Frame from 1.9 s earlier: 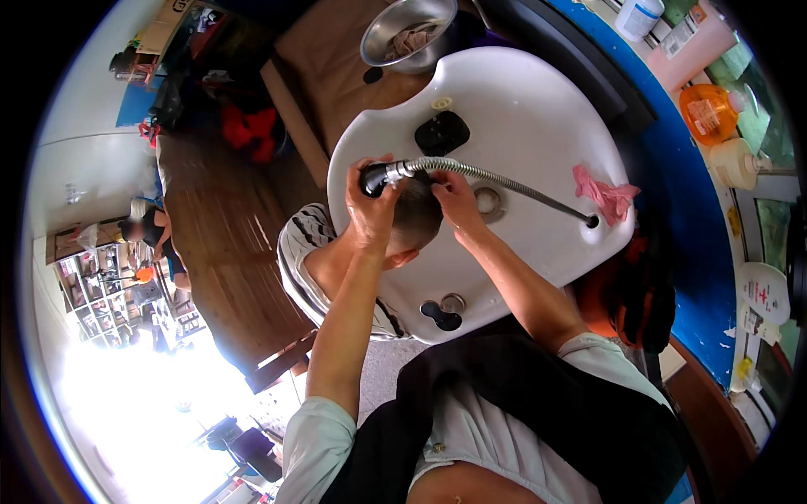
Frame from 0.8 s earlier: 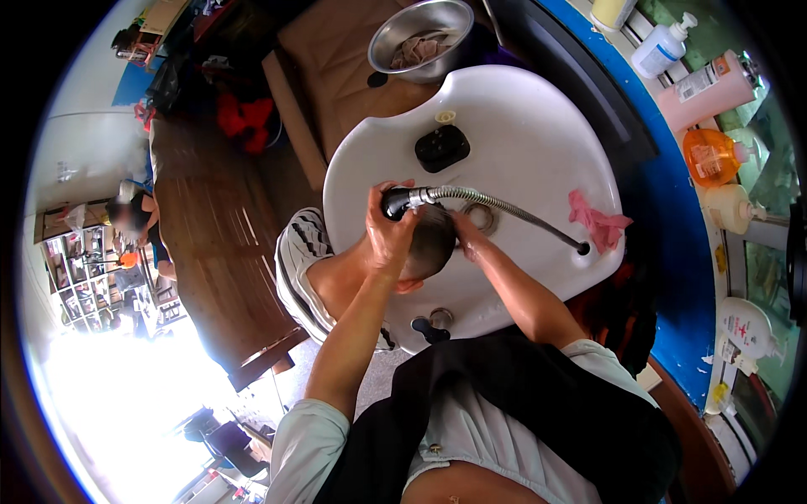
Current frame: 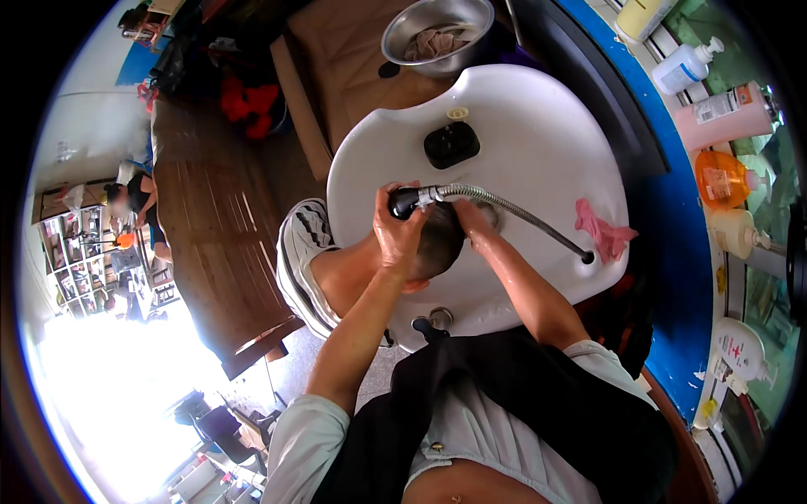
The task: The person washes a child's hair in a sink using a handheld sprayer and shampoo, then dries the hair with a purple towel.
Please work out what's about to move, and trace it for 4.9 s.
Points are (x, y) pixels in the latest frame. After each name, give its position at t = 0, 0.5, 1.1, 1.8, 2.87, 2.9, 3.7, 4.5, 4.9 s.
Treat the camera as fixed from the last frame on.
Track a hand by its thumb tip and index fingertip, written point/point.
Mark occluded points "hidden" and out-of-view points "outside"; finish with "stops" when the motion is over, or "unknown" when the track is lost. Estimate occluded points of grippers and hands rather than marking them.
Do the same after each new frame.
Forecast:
black handheld sprayer with metal hose: (405, 202) (408, 203) (397, 208) (394, 213) (400, 217) (402, 217) (405, 231) (350, 204) (351, 231)
left hand: (426, 202)/(405, 188) (428, 205)/(407, 190) (423, 207)/(402, 194) (419, 211)/(397, 199) (423, 219)/(400, 203) (424, 218)/(401, 202) (426, 232)/(403, 211) (376, 208)/(352, 191) (366, 227)/(350, 217)
right hand: (448, 205)/(441, 211) (431, 209)/(421, 208) (425, 204)/(416, 205) (417, 217)/(412, 214) (448, 211)/(432, 213) (453, 215)/(436, 215) (449, 211)/(429, 213) (383, 260)/(383, 246) (445, 194)/(439, 195)

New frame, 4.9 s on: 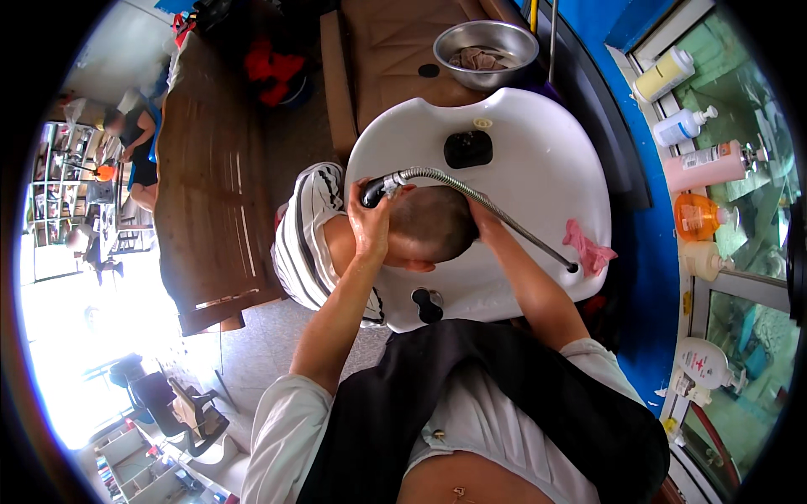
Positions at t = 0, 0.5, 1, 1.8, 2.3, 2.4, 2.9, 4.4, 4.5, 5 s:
black handheld sprayer with metal hose: (373, 192) (369, 181) (380, 190) (433, 220) (471, 225) (509, 214) (535, 271) (565, 219) (574, 224) (515, 225)
left hand: (390, 191)/(375, 180) (388, 183)/(371, 170) (407, 187)/(389, 174) (448, 234)/(437, 201) (486, 250)/(475, 211) (506, 227)/(508, 206) (556, 225)/(543, 218) (577, 235)/(571, 215) (593, 247)/(588, 225) (531, 243)/(520, 219)
right hand: (459, 186)/(450, 188) (390, 222)/(390, 202) (397, 201)/(394, 193) (474, 219)/(440, 219) (513, 240)/(502, 223) (553, 232)/(541, 219) (606, 271)/(585, 262) (517, 194)/(507, 194) (508, 185)/(500, 185) (544, 224)/(532, 217)

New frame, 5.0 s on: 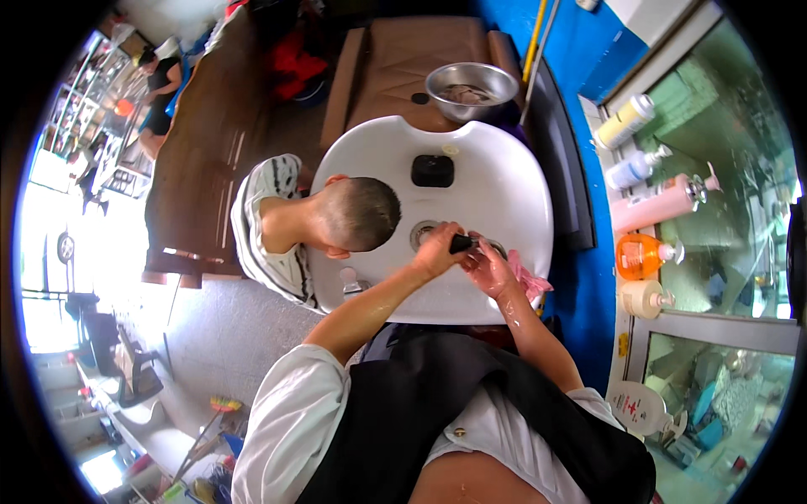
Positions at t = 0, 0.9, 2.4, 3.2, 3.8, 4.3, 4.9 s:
black handheld sprayer with metal hose: (459, 243) (473, 261) stops
purple towel: (517, 132) hidden hidden (517, 131) (526, 120) (565, 131) (655, 127)
left hand: (466, 256)/(459, 233) (385, 293)/(377, 288) (361, 252)/(351, 184) (357, 254)/(339, 189) (359, 255)/(339, 192) (360, 256)/(342, 189) (392, 213)/(390, 137)
right hand: (481, 241)/(473, 235) (403, 195)/(405, 172) (421, 206)/(401, 202) (522, 145)/(532, 138) (549, 129)/(545, 132) (622, 152)/(617, 152) unknown

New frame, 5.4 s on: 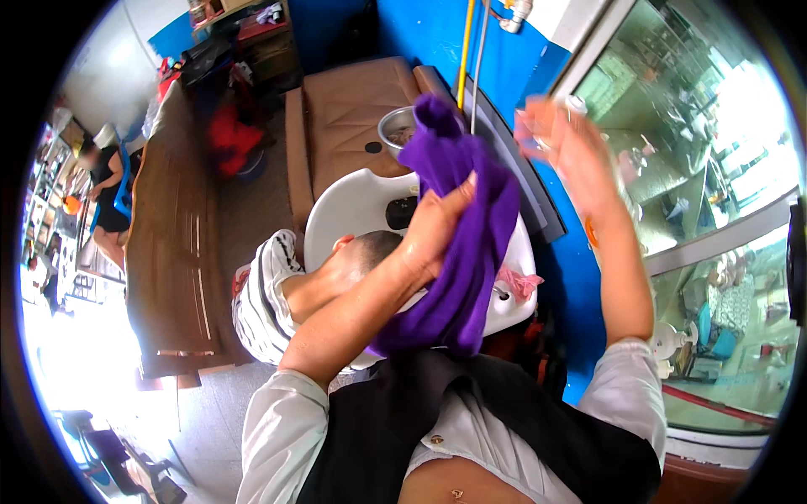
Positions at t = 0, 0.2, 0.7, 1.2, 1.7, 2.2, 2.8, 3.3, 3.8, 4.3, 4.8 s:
purple towel: (464, 227) (448, 260) (444, 225) (455, 271) (341, 285) (357, 277) (344, 262) (345, 272) (354, 264) (354, 251) (358, 228)
left hand: (483, 178)/(495, 180) (466, 208)/(468, 200) (309, 176)/(324, 167) (304, 231)/(305, 220) (286, 296)/(279, 274) (288, 289)/(280, 266) (291, 289)/(279, 267) (293, 285)/(281, 266) (292, 284)/(279, 265) (287, 285)/(275, 264) (312, 304)/(288, 269)
right hand: (554, 111)/(524, 105) (486, 211)/(469, 200) (603, 177)/(593, 166) (363, 302)/(350, 279) (311, 308)/(295, 289) (351, 293)/(326, 271) (330, 276)/(322, 267) (348, 292)/(331, 285) (346, 303)/(331, 296) (387, 270)/(373, 255) (372, 214)/(374, 198)

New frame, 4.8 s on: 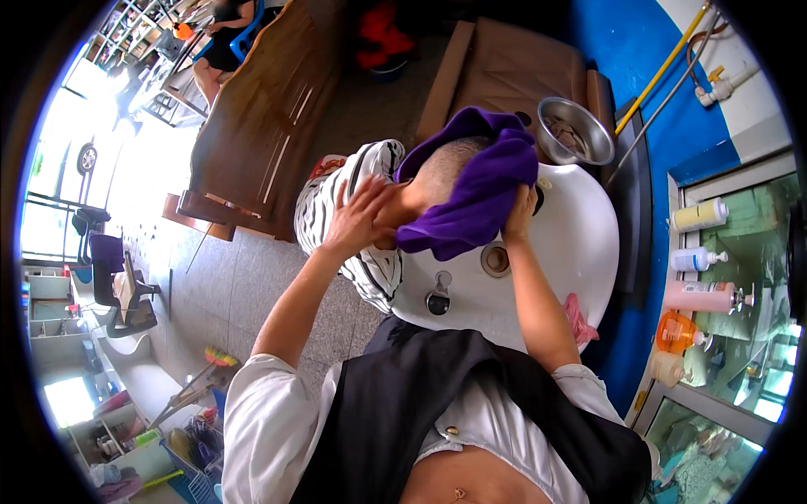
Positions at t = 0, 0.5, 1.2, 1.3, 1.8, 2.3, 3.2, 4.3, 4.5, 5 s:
purple towel: (479, 186) (484, 177) (305, 146) (302, 149) (319, 143) (369, 153) (322, 147) (265, 228) (235, 163) (247, 184)
left hand: (391, 231)/(386, 185) (419, 224)/(405, 174) (345, 166)/(341, 126) (322, 142)/(338, 115) (271, 75)/(310, 70) (265, 94)/(304, 80) (294, 195)/(292, 97) (278, 179)/(268, 134) (274, 173)/(289, 154) (274, 165)/(286, 150)
right hand: (502, 182)/(510, 167) (487, 161)/(472, 152) (316, 145)/(313, 96) (323, 164)/(338, 109) (315, 142)/(349, 108) (360, 118)/(376, 97) (310, 88)/(318, 70) (261, 202)/(260, 175) (234, 146)/(233, 129) (263, 171)/(264, 165)

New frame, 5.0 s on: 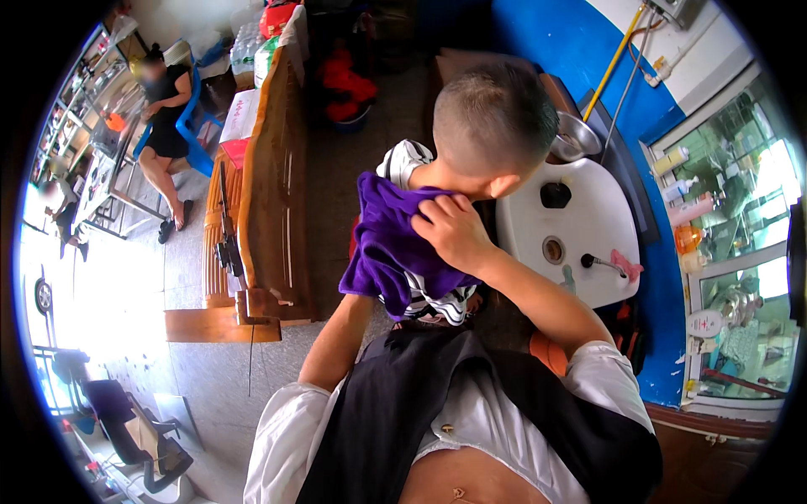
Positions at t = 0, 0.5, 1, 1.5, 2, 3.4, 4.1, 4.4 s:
purple towel: (401, 246) (462, 230) (453, 216) (495, 182) (504, 177) (531, 266) (587, 327) (587, 327)
left hand: (398, 222)/(400, 204) (414, 232)/(402, 196) (407, 250)/(398, 212) (422, 268)/(399, 215) (426, 263)/(406, 210) (400, 253)/(386, 209) (403, 336)/(386, 307) (388, 417)/(374, 403)
right hand: (427, 226)/(422, 219) (545, 202)/(547, 183) (488, 198)/(483, 175) (477, 141)/(517, 118) (494, 118)/(529, 107) (549, 236)/(546, 225) (570, 271)/(575, 254) (473, 280)/(465, 259)

